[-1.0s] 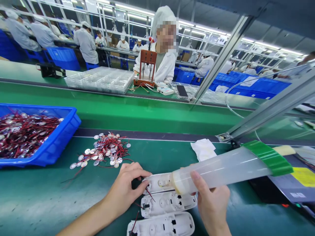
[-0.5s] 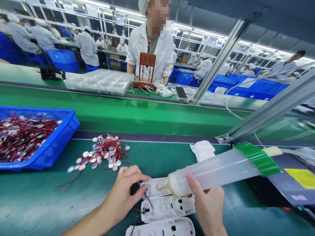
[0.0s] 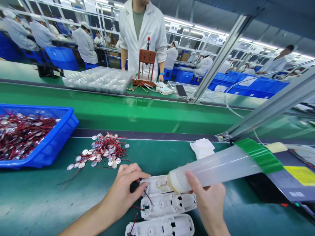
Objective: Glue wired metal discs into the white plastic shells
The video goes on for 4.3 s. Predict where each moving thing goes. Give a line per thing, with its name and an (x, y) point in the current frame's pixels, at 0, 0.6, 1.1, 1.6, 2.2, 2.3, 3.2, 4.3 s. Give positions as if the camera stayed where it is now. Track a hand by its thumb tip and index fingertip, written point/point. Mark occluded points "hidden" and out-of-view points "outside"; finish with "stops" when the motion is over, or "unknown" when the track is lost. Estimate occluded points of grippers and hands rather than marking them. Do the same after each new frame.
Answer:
translucent glue tube with green tape: (222, 166) (227, 171) (225, 172) (227, 172) (221, 169) (225, 170) (216, 166) (265, 195)
left hand: (146, 180)/(151, 179) (146, 181)/(151, 179) (147, 181)/(152, 179) (147, 181)/(152, 179) (146, 180)/(151, 178) (146, 180)/(151, 178) (146, 180)/(151, 178) outside/(158, 224)
right hand: (187, 167)/(185, 172) (184, 170)/(185, 167) (181, 172)/(184, 168) (185, 171)/(184, 171) (184, 172)/(184, 172) (187, 171)/(186, 169) (185, 168)/(184, 172) (224, 192)/(217, 173)

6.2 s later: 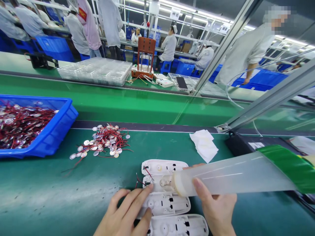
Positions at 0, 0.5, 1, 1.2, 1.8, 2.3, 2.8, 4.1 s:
translucent glue tube with green tape: (239, 175) (240, 177) (240, 174) (242, 175) (267, 198) (256, 207) (247, 205) (245, 202)
left hand: (147, 228)/(149, 212) (145, 212)/(149, 211) (153, 221)/(150, 204) (157, 222)/(151, 199) (141, 231)/(141, 206) (149, 230)/(146, 203) (147, 229)/(147, 205) (148, 226)/(148, 202)
right hand: (190, 176)/(193, 170) (191, 174)/(194, 168) (194, 172)/(195, 168) (194, 173)/(196, 169) (223, 188)/(216, 173) (199, 203)/(202, 181) (184, 199)/(188, 182) (185, 195)/(192, 180)

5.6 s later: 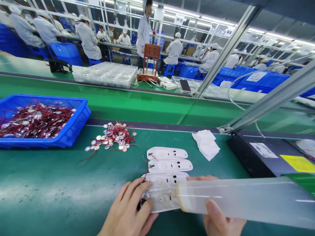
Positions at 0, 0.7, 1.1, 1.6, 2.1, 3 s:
translucent glue tube with green tape: hidden (245, 200) (242, 199) (245, 198) (246, 200) (275, 192)
left hand: (152, 204)/(150, 203) (153, 206)/(151, 204) (154, 203)/(156, 188) (154, 204)/(155, 190) (154, 205)/(155, 191) (151, 200)/(153, 186)

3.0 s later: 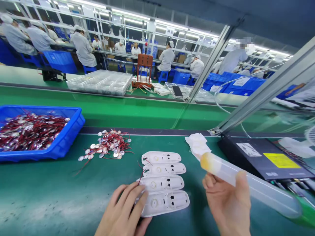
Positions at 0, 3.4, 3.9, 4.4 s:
translucent glue tube with green tape: (256, 188) hidden (212, 160) (212, 160)

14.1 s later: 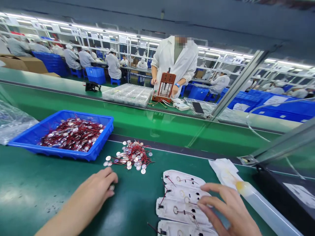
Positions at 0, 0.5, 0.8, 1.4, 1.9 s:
metal disc with red and black wires: (112, 187) (125, 198) (134, 204) (158, 222) outside
left hand: (115, 188)/(117, 189) (124, 179)/(124, 179) (125, 180)/(126, 175) unknown

